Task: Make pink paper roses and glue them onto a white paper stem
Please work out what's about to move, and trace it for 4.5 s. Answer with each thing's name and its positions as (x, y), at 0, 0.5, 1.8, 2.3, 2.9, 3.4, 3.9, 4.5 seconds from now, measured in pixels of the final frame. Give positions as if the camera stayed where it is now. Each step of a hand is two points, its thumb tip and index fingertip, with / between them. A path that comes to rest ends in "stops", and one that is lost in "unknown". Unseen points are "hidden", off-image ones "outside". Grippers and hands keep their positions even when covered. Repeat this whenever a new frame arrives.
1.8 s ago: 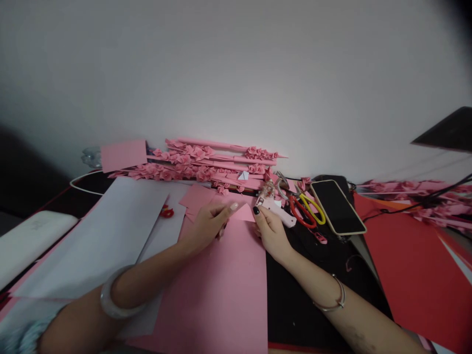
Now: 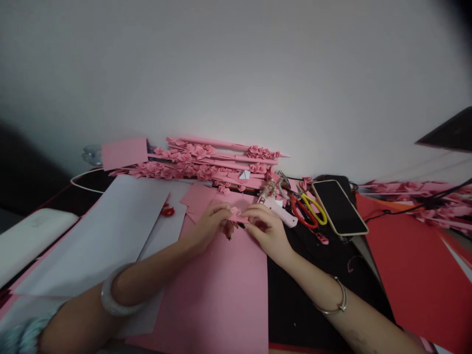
small folded pink paper: (238, 215) (238, 216) (243, 223) stops
left hand: (237, 210)/(232, 222) (248, 216)/(246, 221) (248, 224)/(244, 222) (246, 226)/(243, 219) (245, 227)/(247, 215) (244, 229)/(248, 213) (247, 228)/(248, 213) (244, 225)/(248, 211)
right hand: (243, 222)/(239, 218) (243, 219)/(249, 227) (247, 214)/(252, 222) (248, 213)/(254, 219) (249, 211)/(258, 225) (251, 215)/(257, 227) (251, 213)/(254, 225) (249, 211)/(255, 225)

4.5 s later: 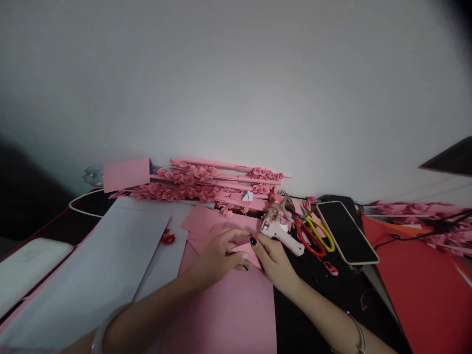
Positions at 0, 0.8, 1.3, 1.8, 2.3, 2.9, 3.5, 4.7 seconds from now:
small folded pink paper: (248, 252) (246, 251) (247, 242) (245, 242) (246, 246) (245, 247) (242, 247) (239, 246)
right hand: (253, 239)/(260, 255) (251, 247)/(256, 262) (253, 243)/(254, 258) (251, 246)/(252, 259) (258, 249)/(248, 233) (260, 245)/(247, 240) (257, 249)/(242, 244) (262, 261)/(245, 255)

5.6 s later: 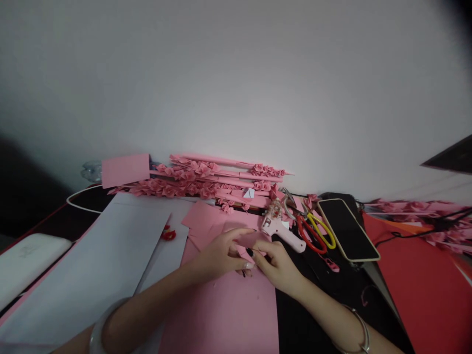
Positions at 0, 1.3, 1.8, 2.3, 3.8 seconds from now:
left hand: (252, 264)/(252, 230) (253, 250)/(249, 247) (252, 255)/(252, 240) stops
right hand: (249, 251)/(252, 268) (257, 248)/(259, 257) (255, 245)/(259, 253) (254, 244)/(259, 252) (251, 245)/(258, 259)

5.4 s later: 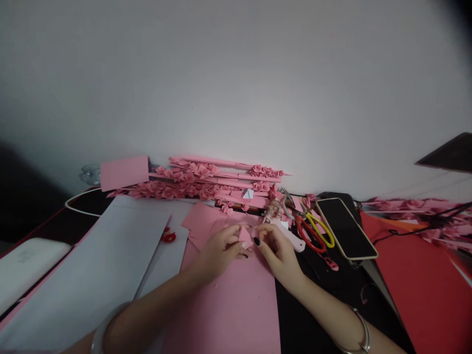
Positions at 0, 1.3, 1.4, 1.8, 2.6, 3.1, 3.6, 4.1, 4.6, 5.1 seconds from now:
small folded pink paper: (246, 238) (247, 244) (247, 243) (246, 241) (250, 255) (252, 248) (249, 243) stops
left hand: (248, 246)/(251, 232) (253, 240)/(250, 245) (252, 239)/(251, 245) (254, 241)/(251, 244) (254, 260)/(251, 244) (255, 253)/(250, 243) (246, 244)/(253, 240) (251, 248)/(255, 241) (249, 246)/(256, 245) (246, 243)/(252, 249)
right hand: (259, 240)/(255, 234) (261, 243)/(248, 237) (260, 245)/(246, 237) (262, 251)/(245, 237) (254, 245)/(260, 259) (258, 239)/(265, 256) (256, 242)/(254, 237) (257, 244)/(247, 235) stops

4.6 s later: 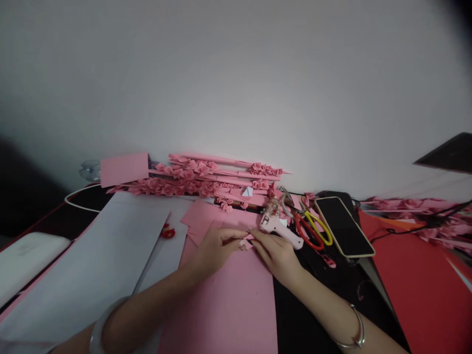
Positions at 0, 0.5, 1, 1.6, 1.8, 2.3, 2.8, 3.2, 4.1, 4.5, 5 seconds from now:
small folded pink paper: (246, 242) (246, 241) (248, 247) (251, 247) (251, 249) (251, 246) (253, 250) (249, 244) (236, 226) (240, 231) (243, 233)
left hand: (247, 242)/(254, 242) (245, 239)/(250, 246) (246, 245)/(249, 238) (247, 247)/(247, 241) (245, 246)/(247, 243) (247, 244)/(249, 238) (250, 248)/(252, 251) (249, 242)/(248, 246) (236, 228)/(240, 213) (237, 233)/(244, 220) (247, 232)/(249, 237)
right hand: (254, 243)/(247, 230) (254, 244)/(244, 230) (253, 241)/(255, 248) (255, 234)/(263, 250) (257, 237)/(263, 250) (257, 238)/(264, 252) (257, 237)/(262, 251) (256, 240)/(261, 253) (245, 227)/(234, 219) (252, 232)/(241, 226) (253, 233)/(243, 230)

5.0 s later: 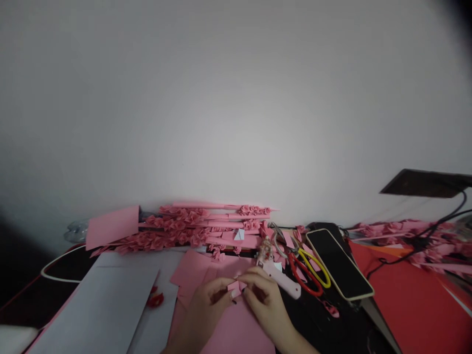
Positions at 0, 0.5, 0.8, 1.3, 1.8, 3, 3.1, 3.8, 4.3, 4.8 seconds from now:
left hand: (240, 288)/(244, 292) (240, 288)/(242, 292) (235, 282)/(236, 286) (237, 285)/(237, 286) (240, 300)/(238, 288) (230, 286)/(238, 276) (232, 288)/(239, 277) (235, 290)/(243, 281) (230, 291)/(240, 278) (229, 291)/(239, 278)
right hand: (246, 288)/(235, 285) (244, 291)/(233, 287) (248, 304)/(231, 282) (247, 301)/(231, 281) (241, 288)/(249, 303) (241, 287)/(250, 305) (241, 288)/(249, 306) (241, 291)/(250, 308) stops

